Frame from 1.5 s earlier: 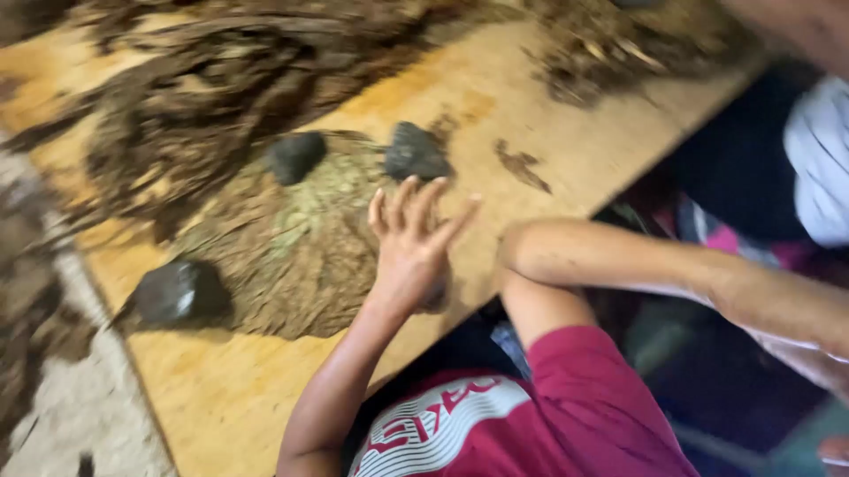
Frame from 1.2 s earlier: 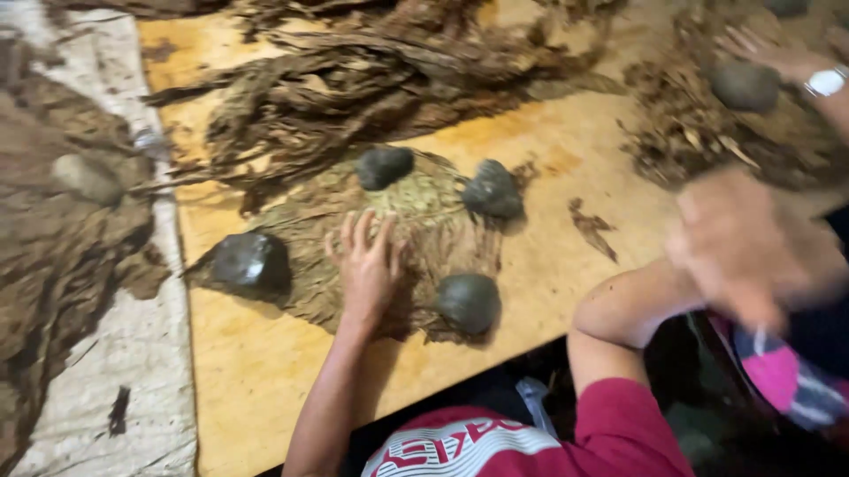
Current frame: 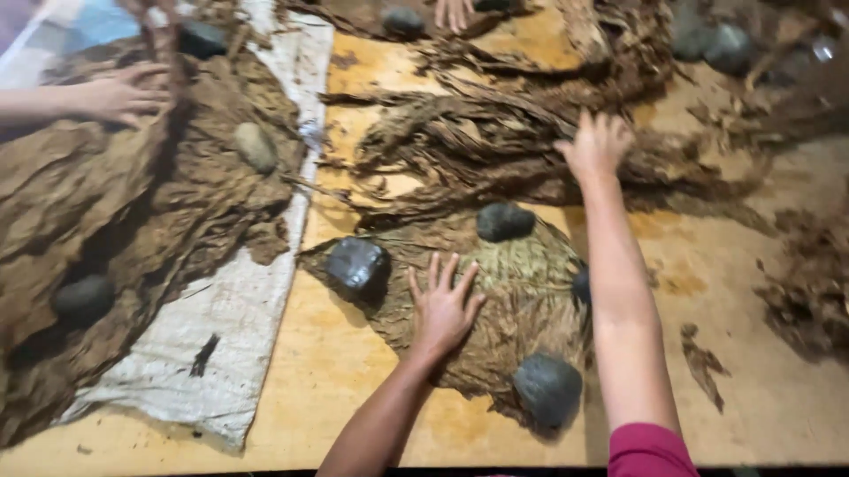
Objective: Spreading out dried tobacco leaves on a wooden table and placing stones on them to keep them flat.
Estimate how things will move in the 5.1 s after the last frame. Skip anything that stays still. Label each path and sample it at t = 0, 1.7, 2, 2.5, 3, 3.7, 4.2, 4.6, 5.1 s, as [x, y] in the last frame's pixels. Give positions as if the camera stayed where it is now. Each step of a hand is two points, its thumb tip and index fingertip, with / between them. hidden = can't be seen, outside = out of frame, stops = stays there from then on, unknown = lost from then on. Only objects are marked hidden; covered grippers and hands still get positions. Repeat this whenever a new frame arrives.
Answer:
greenish-brown dried tobacco leaf: hidden [480, 291] [482, 294] [482, 295] [474, 297] [464, 313] [464, 304] [480, 313] [474, 271]
left hand: [484, 297]/[477, 268] [473, 313]/[456, 264] [471, 312]/[458, 264] [470, 311]/[459, 267] [462, 309]/[462, 258] [446, 307]/[482, 274] [444, 310]/[448, 255] [426, 288]/[439, 256] [430, 280]/[421, 257]

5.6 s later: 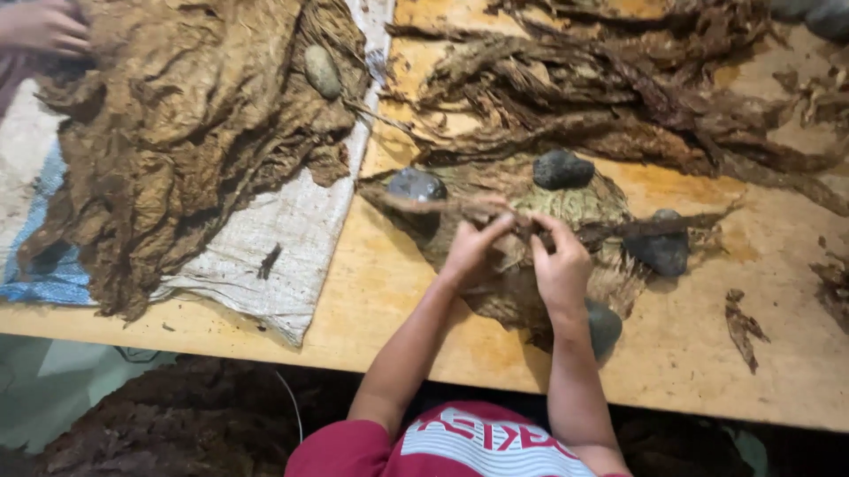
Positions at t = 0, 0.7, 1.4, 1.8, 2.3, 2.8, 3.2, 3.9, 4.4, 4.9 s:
greenish-brown dried tobacco leaf: [531, 223] [519, 214] [506, 250] [512, 227] [521, 218] [609, 293] [643, 325] [546, 234] [552, 236] [556, 236]
left hand: [512, 213]/[506, 203] [506, 217]/[490, 174] [476, 212]/[477, 207] [510, 235]/[506, 223] [495, 219]/[498, 212] [590, 295]/[595, 267] [583, 282]/[578, 262] [585, 260]/[589, 233] [618, 239]/[610, 242] [601, 224]/[578, 211]
right hand: [529, 237]/[532, 216] [516, 220]/[526, 211] [523, 226]/[516, 228] [497, 237]/[516, 221] [553, 227]/[568, 220] [631, 303]/[647, 297] outside [620, 272]/[646, 256] [619, 269]/[646, 252] [632, 263]/[666, 259]

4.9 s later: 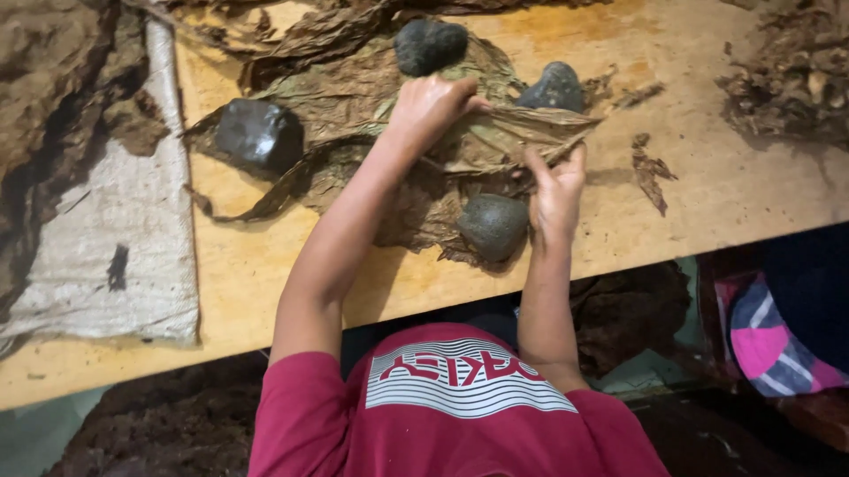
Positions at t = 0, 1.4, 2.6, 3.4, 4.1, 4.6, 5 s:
greenish-brown dried tobacco leaf: [444, 136] [429, 127] [425, 110] [424, 117] [422, 119] [425, 117] [406, 117]
triangular dark gray stone: [553, 90] [553, 90] [553, 90] [691, 107] [589, 100] [565, 105] [560, 109]
left hand: [489, 107]/[461, 98] [513, 116]/[493, 106] [508, 130]/[511, 113] [529, 134]/[537, 106] [544, 153]/[549, 85] [417, 91]/[432, 72] [385, 109]/[379, 114]
right hand: [528, 146]/[567, 127] [517, 150]/[545, 112] [588, 145]/[600, 134] [646, 86]/[747, 92] [549, 121]/[631, 79] [544, 133]/[595, 77] [461, 158]/[455, 149]

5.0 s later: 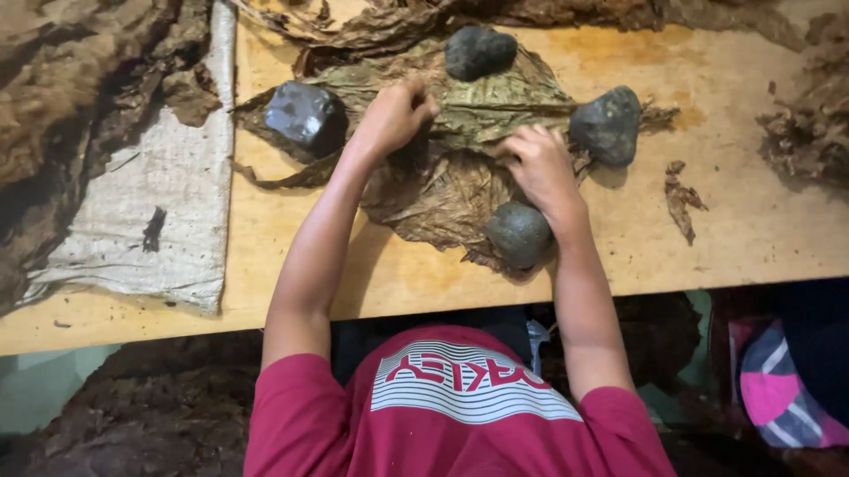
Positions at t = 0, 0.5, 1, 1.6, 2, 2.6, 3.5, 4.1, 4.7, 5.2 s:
greenish-brown dried tobacco leaf: [451, 117] [451, 120] [440, 105] [433, 105] [423, 106] [402, 102] [417, 98] stops
lumpy oblong dark stone: [480, 53] [480, 53] [480, 53] [480, 53] [480, 53] [480, 53] [480, 53] [480, 53] [473, 48] [485, 22]
left hand: [433, 107]/[426, 111] [437, 80]/[419, 77] [446, 83]/[416, 69] [374, 56]/[385, 45] [488, 131]/[479, 89] [475, 135]/[482, 98] [472, 136]/[484, 91] [470, 152]/[488, 90] [489, 133]/[492, 90] [487, 133]/[493, 91]
right hand: [499, 163]/[495, 153] [497, 178]/[499, 172] [488, 72]/[486, 75] [477, 71]/[486, 82] [487, 67]/[487, 62] [427, 86]/[433, 66] [483, 106]/[500, 81] [486, 58]/[488, 51] [465, 68]/[466, 23] [475, 51]/[495, 4]

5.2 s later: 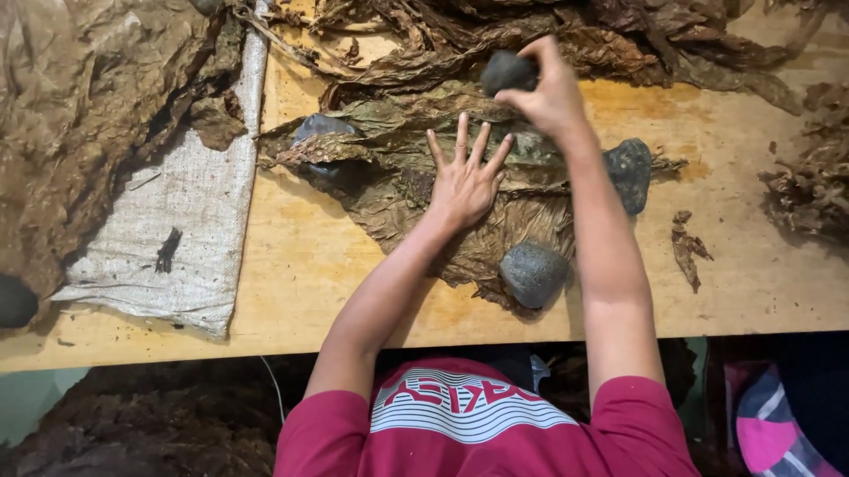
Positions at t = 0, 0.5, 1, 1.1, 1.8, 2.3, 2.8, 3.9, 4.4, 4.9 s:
greenish-brown dried tobacco leaf: [438, 135] [430, 136] [428, 137] [422, 138] [422, 157] [422, 171] [428, 180] [428, 170] [434, 166] [433, 173]
lumpy oblong dark stone: [509, 74] [503, 134] [500, 111] [500, 114] [503, 121] stops
left hand: [503, 175]/[511, 136] [503, 169]/[510, 141] [504, 172]/[504, 158] [497, 171]/[497, 169] [433, 203]/[423, 201] [457, 243]/[450, 245] [477, 281]/[482, 270] [447, 257]/[440, 212] [481, 270]/[464, 223] [463, 265]/[459, 259]
right hand: [497, 100]/[519, 59] [500, 152]/[509, 119] [484, 129]/[507, 93] [495, 127]/[516, 79] [500, 251]/[503, 233] [492, 251]/[496, 229] [492, 261]/[483, 241] [503, 297]/[525, 247] [500, 304]/[550, 246] [499, 302]/[546, 248]

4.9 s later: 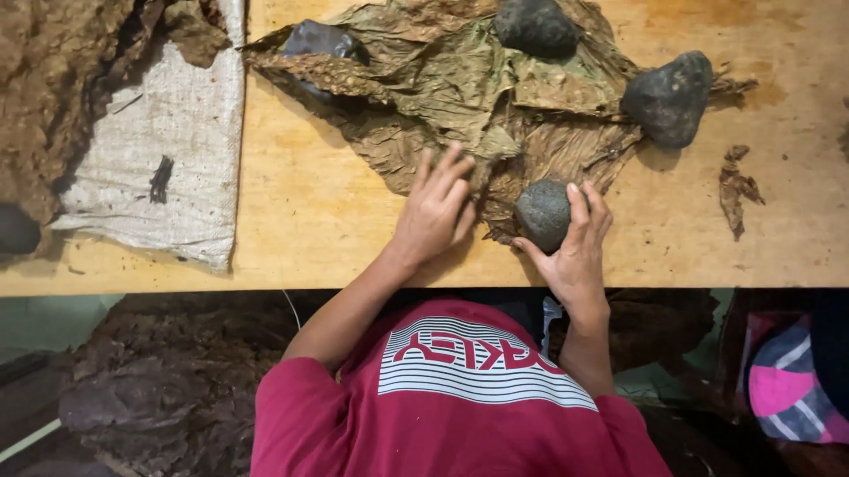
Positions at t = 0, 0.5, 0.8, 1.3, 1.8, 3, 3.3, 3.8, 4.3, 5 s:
greenish-brown dried tobacco leaf: [444, 90] [443, 96] [436, 90] [435, 65] [443, 58] [400, 65] [390, 60] [365, 80] [353, 88] [351, 89]
round gray stone: [547, 215] [550, 211] [518, 194] [474, 182] [480, 177] stops
left hand: [475, 199]/[470, 192] [484, 239]/[492, 212] [483, 248]/[492, 220] [414, 106]/[402, 101] [438, 21]/[423, 10] [347, 70]/[326, 38] [328, 74]/[307, 49] [316, 94]/[272, 57] [271, 54]/[268, 54] [257, 76]/[262, 71]
right hand: [513, 241]/[570, 182] [521, 240]/[577, 177] [486, 227]/[551, 156] [451, 211]/[483, 153] [479, 92]/[476, 55] [365, 33]/[362, 37] outside [316, 27]/[305, 12] [292, 50]/[290, 42] [255, 28]/[252, 25]

